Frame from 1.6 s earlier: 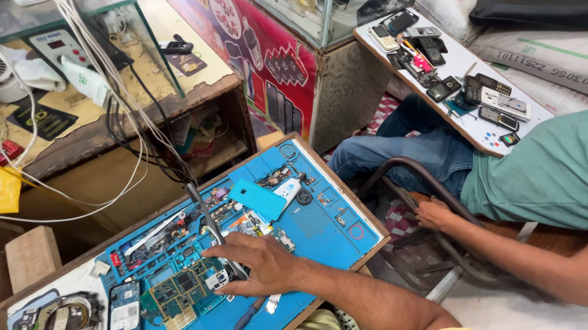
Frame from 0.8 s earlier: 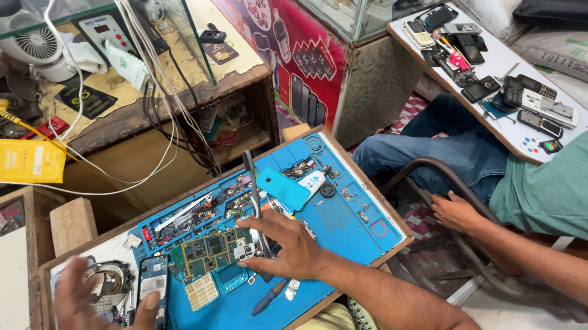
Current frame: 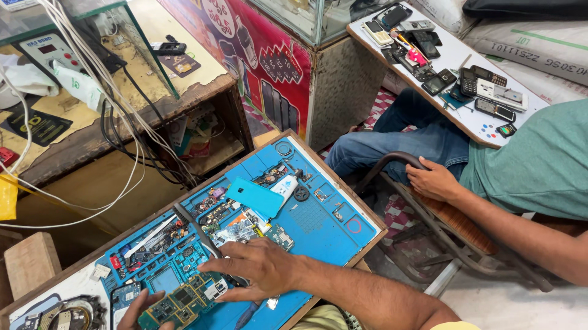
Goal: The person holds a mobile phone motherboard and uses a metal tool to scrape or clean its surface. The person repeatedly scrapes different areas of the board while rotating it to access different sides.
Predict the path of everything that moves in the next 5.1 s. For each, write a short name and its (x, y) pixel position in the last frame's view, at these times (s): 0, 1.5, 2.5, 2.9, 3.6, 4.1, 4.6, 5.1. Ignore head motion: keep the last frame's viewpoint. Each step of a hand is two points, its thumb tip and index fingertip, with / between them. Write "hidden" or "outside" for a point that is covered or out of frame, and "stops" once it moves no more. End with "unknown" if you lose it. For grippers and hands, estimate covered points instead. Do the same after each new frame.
green phone motherboard: (184, 298) (192, 288) (133, 292) (144, 293) (160, 290) (148, 300) (148, 285) (170, 280)
gray and white toothbrush: (208, 243) (205, 235) (165, 235) (169, 240) (192, 234) (181, 245) (188, 237) (200, 231)
left hand: (172, 314)/(148, 286) (198, 293)/(166, 276) (127, 322)/(88, 293) (110, 317)/(112, 291) (107, 316)/(134, 308) (106, 321)/(131, 309) (114, 318)/(126, 301) (133, 320)/(146, 297)
right hand: (223, 304)/(201, 267) (223, 293)/(202, 259) (166, 300)/(151, 258) (174, 303)/(157, 260) (196, 297)/(181, 253) (187, 307)/(166, 261) (195, 276)/(191, 261) (214, 257)/(209, 249)

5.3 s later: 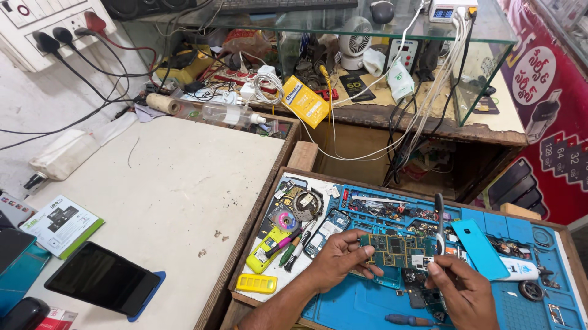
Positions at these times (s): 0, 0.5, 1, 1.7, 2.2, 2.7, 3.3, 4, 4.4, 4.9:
green phone motherboard: (396, 250) (393, 248) (388, 252) (380, 251) (369, 226) (370, 225) (370, 225) (370, 224) (370, 226) (366, 216)
left hand: (370, 249)/(379, 241) (367, 243)/(374, 242) (365, 237)/(371, 241) (360, 233)/(368, 238) (346, 220)/(355, 220) (347, 222)/(356, 220) (347, 220)/(357, 221) (347, 220)/(356, 220) (348, 220)/(357, 220) (339, 216)/(352, 212)
right hand: (435, 268)/(429, 263) (428, 270)/(427, 266) (425, 272)/(424, 266) (433, 267)/(428, 255) (438, 267)/(428, 255) (437, 267)/(428, 255) (436, 268)/(428, 255) (434, 268)/(428, 256) (433, 268)/(427, 257) (435, 267)/(429, 250)

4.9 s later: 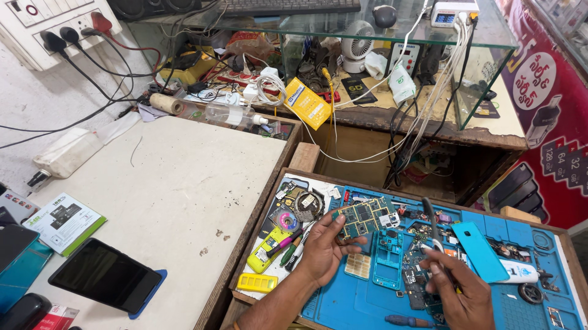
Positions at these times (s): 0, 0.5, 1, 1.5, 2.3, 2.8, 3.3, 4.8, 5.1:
green phone motherboard: (367, 217) (371, 215) (383, 228) (380, 227) (388, 231) (387, 230) (385, 226) (379, 221) (379, 221)
gray and white toothbrush: (437, 245) (415, 249) (404, 257) (398, 262) (411, 259) (408, 257) (402, 262) (390, 263) (390, 263)
left hand: (340, 216)/(353, 213) (338, 216)/(359, 219) (356, 233)/(372, 223) (362, 243)/(370, 218) (369, 248)/(374, 220) (365, 246)/(372, 220) (360, 236)/(369, 217) (354, 228)/(365, 228) (354, 228)/(365, 227)
right hand: (434, 268)/(429, 252) (424, 271)/(423, 245) (407, 280)/(406, 251) (401, 284)/(400, 260) (407, 275)/(413, 251) (407, 276)/(413, 250) (401, 281)/(403, 250) (396, 285)/(392, 256) (395, 285)/(392, 256)

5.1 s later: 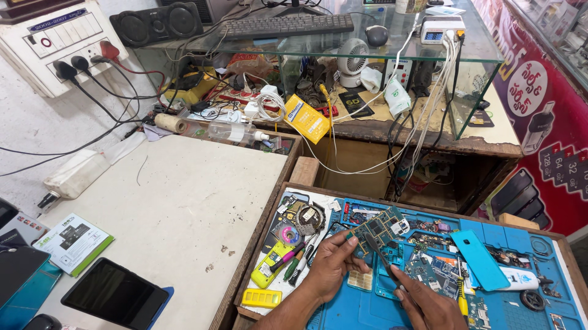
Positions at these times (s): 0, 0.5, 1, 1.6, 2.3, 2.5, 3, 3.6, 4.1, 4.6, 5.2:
green phone motherboard: (379, 231) (378, 229) (377, 228) (377, 229) (378, 229) (378, 229) (377, 229) (375, 228) (381, 251) (387, 266) (387, 268)
gray and white toothbrush: (392, 272) (400, 267) (388, 276) (398, 270) (398, 269) (401, 264) (407, 264) (382, 276) (442, 248) (433, 248) (425, 250)
left hand: (354, 238)/(365, 238) (353, 237)/(364, 236) (352, 237)/(363, 236) (351, 236)/(362, 237) (351, 235)/(363, 236) (351, 236)/(363, 237) (350, 236)/(362, 236) (349, 234)/(360, 236) (355, 238)/(367, 240) (363, 247)/(373, 248) (364, 247)/(373, 248)
right hand: (398, 295)/(393, 265) (404, 289)/(400, 259) (394, 296)/(389, 270) (406, 285)/(400, 262) (406, 284)/(399, 260) (409, 280)/(407, 258) (416, 281)/(412, 255) (396, 298)/(389, 272) (442, 276)/(433, 259) (404, 299)/(422, 255) (399, 296)/(415, 256)

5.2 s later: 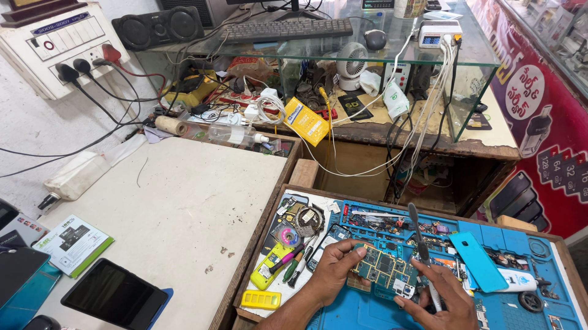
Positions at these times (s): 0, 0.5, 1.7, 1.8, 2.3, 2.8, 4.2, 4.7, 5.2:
green phone motherboard: (386, 270) (386, 271) (387, 270) (386, 270) (388, 259) (389, 259) (390, 285) stops
gray and white toothbrush: (424, 253) (423, 253) (426, 254) (425, 254) (440, 248) (424, 256) (408, 267) (416, 262) (418, 263)
left hand: (363, 249)/(373, 251) (363, 248)/(373, 250) (363, 248)/(372, 248) (363, 248)/(371, 248) (362, 248)/(369, 244) (365, 254)/(369, 244) (383, 289)/(388, 284) (382, 286)/(385, 281) (381, 285)/(386, 280)
right hand: (398, 299)/(414, 259) (399, 300)/(413, 261) (401, 299)/(416, 263) (399, 300)/(415, 263) (413, 289)/(430, 258) (419, 289)/(420, 277) (406, 300)/(405, 292) (414, 293)/(414, 287) (418, 289)/(414, 288)

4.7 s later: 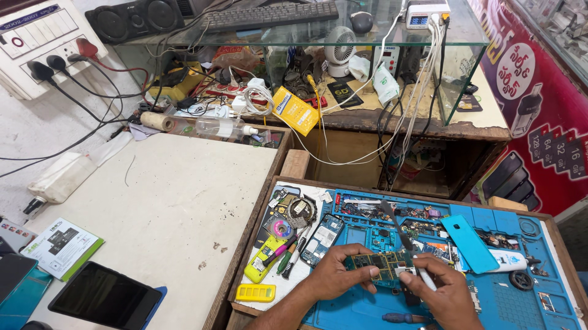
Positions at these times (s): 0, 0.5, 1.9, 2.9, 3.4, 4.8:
green phone motherboard: (382, 267) (382, 265) (369, 239) (374, 260) (374, 261) (382, 250)
gray and white toothbrush: (408, 245) (410, 246) (420, 239) (413, 240) (412, 242) (427, 237)
left hand: (374, 270)/(378, 266) (374, 270)/(378, 264) (334, 223)/(353, 232) (347, 230)/(362, 243) (346, 230)/(362, 243) (345, 233)/(355, 234)
right hand: (407, 275)/(407, 269) (410, 271)/(407, 270) (421, 263)/(412, 259) (386, 292)/(400, 250) (387, 293)/(400, 253) (397, 285)/(413, 247)

